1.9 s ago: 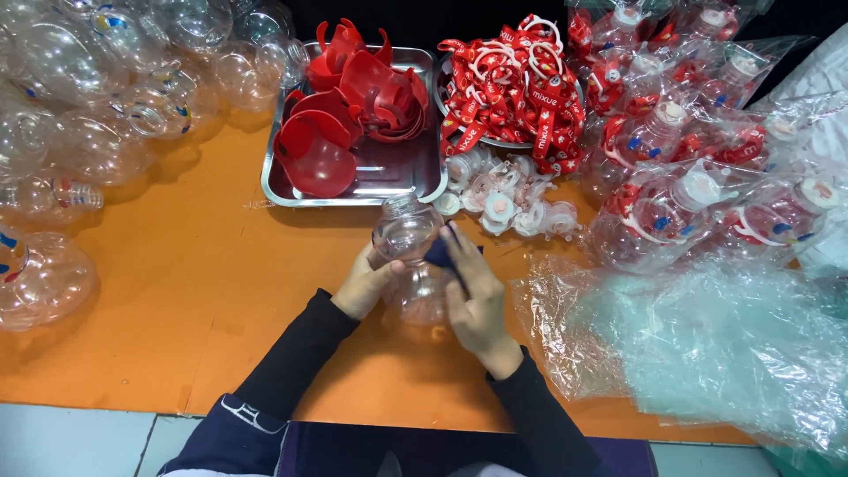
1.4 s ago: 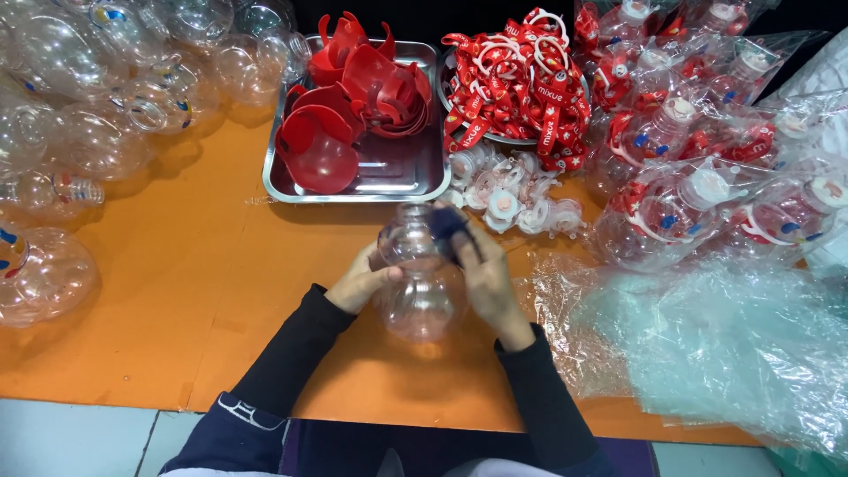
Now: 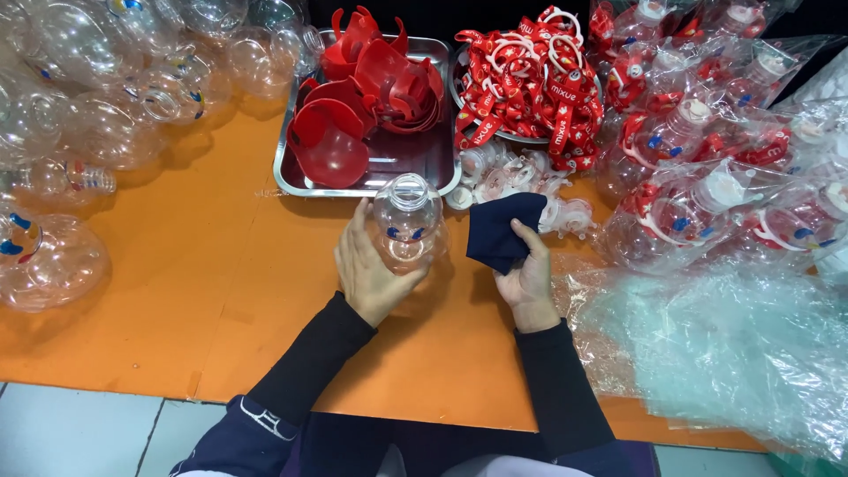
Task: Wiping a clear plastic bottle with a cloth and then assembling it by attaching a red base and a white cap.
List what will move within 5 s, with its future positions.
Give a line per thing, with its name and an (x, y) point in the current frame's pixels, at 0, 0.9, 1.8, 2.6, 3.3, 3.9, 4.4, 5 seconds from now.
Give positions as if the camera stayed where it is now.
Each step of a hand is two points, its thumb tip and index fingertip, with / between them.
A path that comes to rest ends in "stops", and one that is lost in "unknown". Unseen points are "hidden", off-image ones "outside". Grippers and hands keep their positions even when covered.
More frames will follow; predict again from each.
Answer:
dark blue cloth: (502, 229) (507, 230) (511, 230) (479, 258) (461, 268) (474, 258) stops
red curved plastic base: (330, 148) (330, 146) (347, 92) (458, 244) (465, 237) (458, 279) stops
left hand: (429, 262)/(364, 198) (353, 195)/(356, 180) (315, 126)/(321, 115) (451, 273)/(455, 254) (445, 278)/(457, 238) (448, 282)/(466, 268) (450, 289)/(461, 281) (450, 294)/(466, 283)
right hand: (512, 218)/(511, 212) (517, 219)/(517, 213) (522, 218)/(521, 214) (485, 274)/(467, 245) (458, 293)/(445, 263) (480, 277)/(474, 236) (477, 282)/(468, 243) (480, 271)/(469, 240)

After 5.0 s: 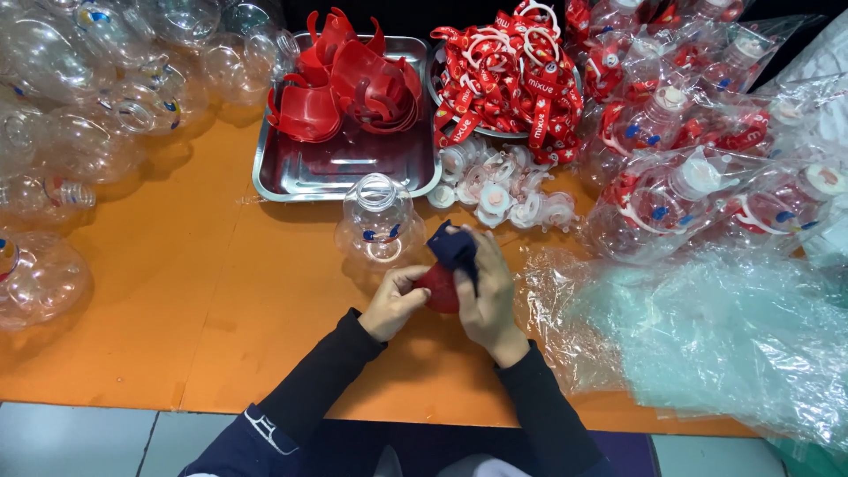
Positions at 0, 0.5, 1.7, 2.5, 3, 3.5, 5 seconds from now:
dark blue cloth: (454, 250) (468, 249) (495, 260) (514, 259) (495, 265) (435, 295) (453, 279)
red curved plastic base: (441, 285) (444, 283) (439, 266) (448, 271) (442, 267) (453, 252) (460, 246)
left hand: (437, 294)/(452, 281) (435, 293)/(450, 280) (409, 263)/(425, 241) (421, 246)/(444, 257) (414, 244)/(437, 258) (415, 232)/(447, 270) (434, 278)/(455, 288)
right hand: (464, 269)/(452, 239) (470, 271)/(463, 234) (484, 289)/(471, 266) (513, 285)/(485, 289) (488, 276)/(475, 261) (437, 319)/(413, 289) (450, 303)/(439, 269)

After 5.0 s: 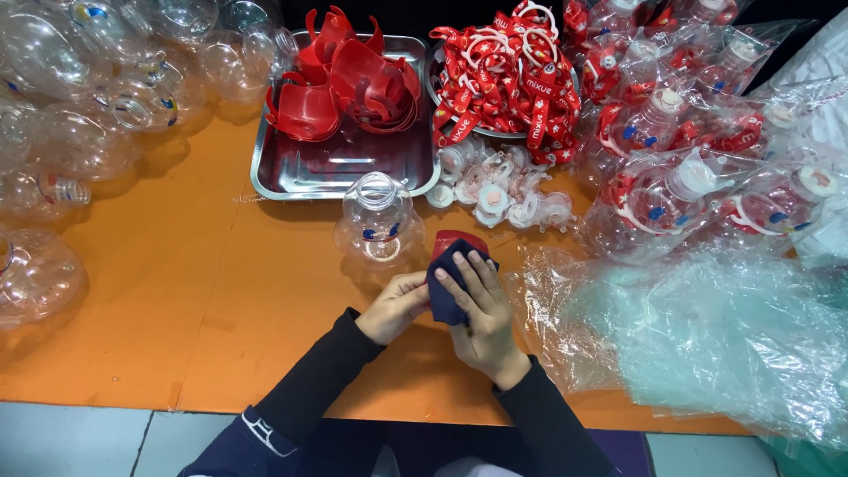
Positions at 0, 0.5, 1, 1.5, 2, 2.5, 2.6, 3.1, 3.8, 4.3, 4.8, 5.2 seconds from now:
dark blue cloth: (452, 281) (427, 295) (425, 297) (427, 298) (430, 301) (453, 293) (429, 299) (439, 290) (429, 300) (501, 263) (509, 256) (504, 263)
red curved plastic base: (458, 248) (452, 250) (444, 250) (443, 251) (441, 248) (441, 254) (444, 251) (456, 249) (463, 260) (456, 284) (469, 277) (451, 261)
left hand: (433, 280)/(454, 290) (410, 249)/(455, 252) (415, 248)/(445, 252) (405, 242)/(449, 241) (394, 238)/(438, 236) (402, 244)/(435, 240) (405, 246)/(447, 246) (418, 266)/(446, 261) (420, 263)/(452, 280) (432, 286)/(436, 313) (475, 331)/(482, 310) (471, 307)/(477, 288)
right hand: (449, 305)/(438, 271) (431, 320)/(407, 291) (424, 326)/(406, 296) (425, 326)/(408, 296) (424, 328)/(411, 295) (447, 322)/(441, 283) (422, 335)/(409, 297) (428, 315)/(423, 280) (433, 327)/(407, 294) (493, 289)/(484, 265) (475, 300)/(476, 274) (487, 275)/(483, 285)

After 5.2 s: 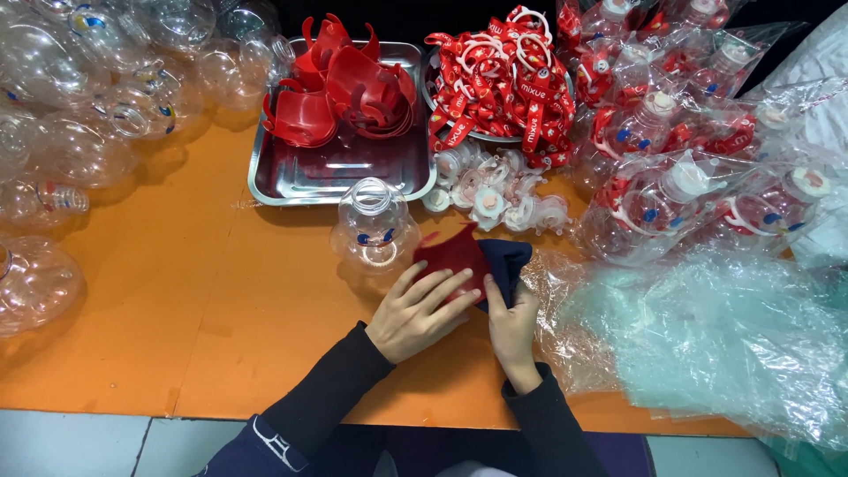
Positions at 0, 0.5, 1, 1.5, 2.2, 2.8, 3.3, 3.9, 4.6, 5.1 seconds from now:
dark blue cloth: (504, 265) (503, 268) (462, 298) (453, 278) (448, 290) (445, 283) (461, 285) (450, 282) (442, 283) (457, 276)
red curved plastic base: (450, 264) (453, 277) (449, 263) (455, 256) (474, 269) (474, 271) (478, 269) (473, 267) (465, 266) (464, 266)
left hand: (470, 310)/(477, 290) (429, 283)/(426, 237) (418, 268)/(430, 233) (420, 263)/(430, 236) (427, 268)/(442, 243) (418, 265)/(438, 244) (434, 277)/(448, 251) (425, 270)/(437, 251) (418, 265)/(435, 261) (426, 269)/(437, 249)
right hand: (487, 277)/(483, 287) (491, 276)/(483, 269) (470, 315)/(459, 277) (454, 310)/(447, 261) (446, 322)/(437, 280) (441, 323)/(432, 283) (447, 315)/(445, 274) (430, 323)/(437, 297) (435, 321)/(436, 302) (448, 324)/(438, 271)

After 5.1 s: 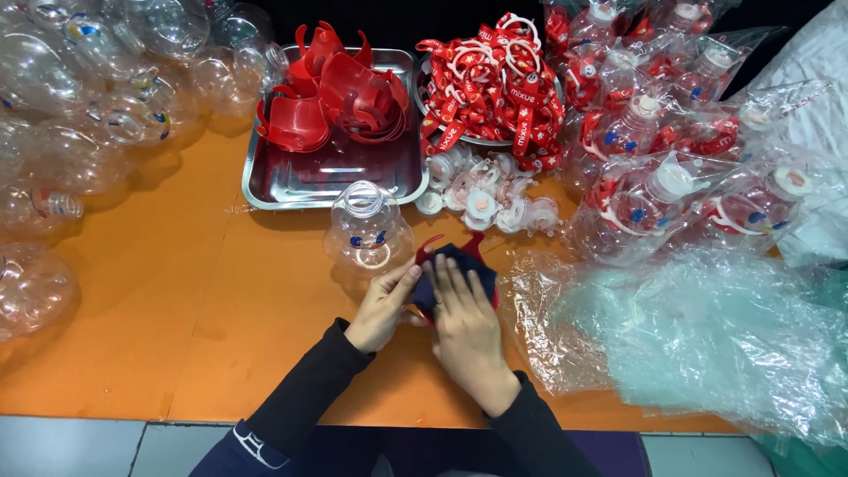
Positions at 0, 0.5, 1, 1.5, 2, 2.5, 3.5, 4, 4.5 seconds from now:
dark blue cloth: (449, 278) (462, 282) (472, 286) (436, 304) (441, 293) (429, 311) (415, 312) (400, 314) (417, 303)
red curved plastic base: (456, 269) (445, 281) (443, 285) (431, 271) (425, 286) (430, 282) (432, 280) (425, 276) (429, 274)
left hand: (418, 272)/(429, 252) (424, 277)/(441, 262) (425, 277)/(443, 273) (414, 290)/(417, 242) (401, 272)/(424, 256) (405, 268)/(434, 264) (399, 268)/(439, 272) (391, 266)/(424, 258) (393, 274)/(433, 259)
right hand: (440, 327)/(430, 274) (456, 316)/(440, 274) (469, 312)/(448, 274) (423, 334)/(418, 299) (456, 328)/(420, 293) (448, 341)/(414, 307) (450, 342)/(398, 299) (410, 355)/(390, 296) (424, 339)/(400, 286)

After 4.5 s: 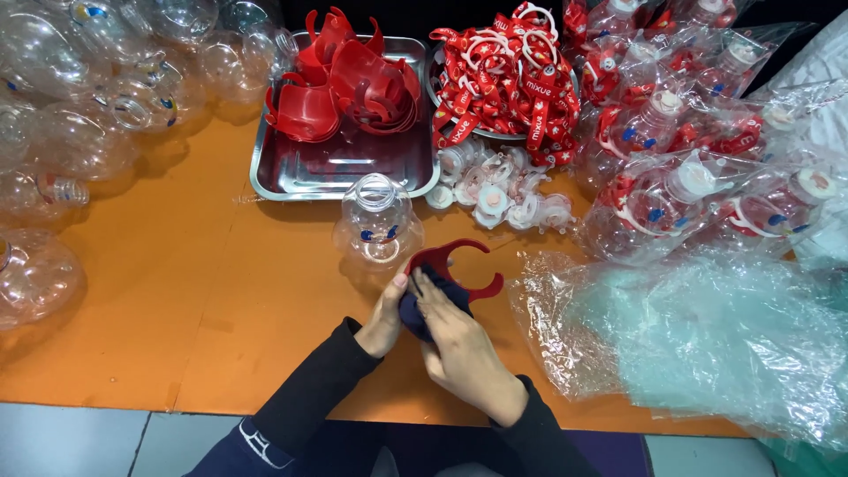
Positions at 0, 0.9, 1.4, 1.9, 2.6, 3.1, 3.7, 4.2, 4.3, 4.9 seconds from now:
clear snowman-shaped plastic bottle: (378, 227) (378, 227) (378, 227) (378, 227) (404, 261) (413, 281) (413, 274) stops
dark blue cloth: (429, 302) (451, 240) (488, 249) stops
red curved plastic base: (439, 272) (374, 278) (399, 283) (494, 242) (468, 192) (422, 223) (407, 224) stops
left hand: (403, 271)/(443, 256) (346, 302)/(360, 232) (364, 313)/(377, 239) (382, 268)/(327, 208) (397, 300)/(390, 221) (407, 315)/(388, 217) (413, 313)/(402, 238) (424, 310)/(398, 242) (424, 310)/(400, 244) (423, 307)/(397, 251)
right hand: (432, 337)/(409, 283) (453, 265)/(449, 238) (445, 281)/(453, 233) (513, 236)/(506, 235) (497, 199)/(500, 176) (454, 217)/(440, 197) (450, 229)/(421, 215) (450, 231)/(425, 239) (444, 232)/(424, 235) (444, 235)/(427, 235)

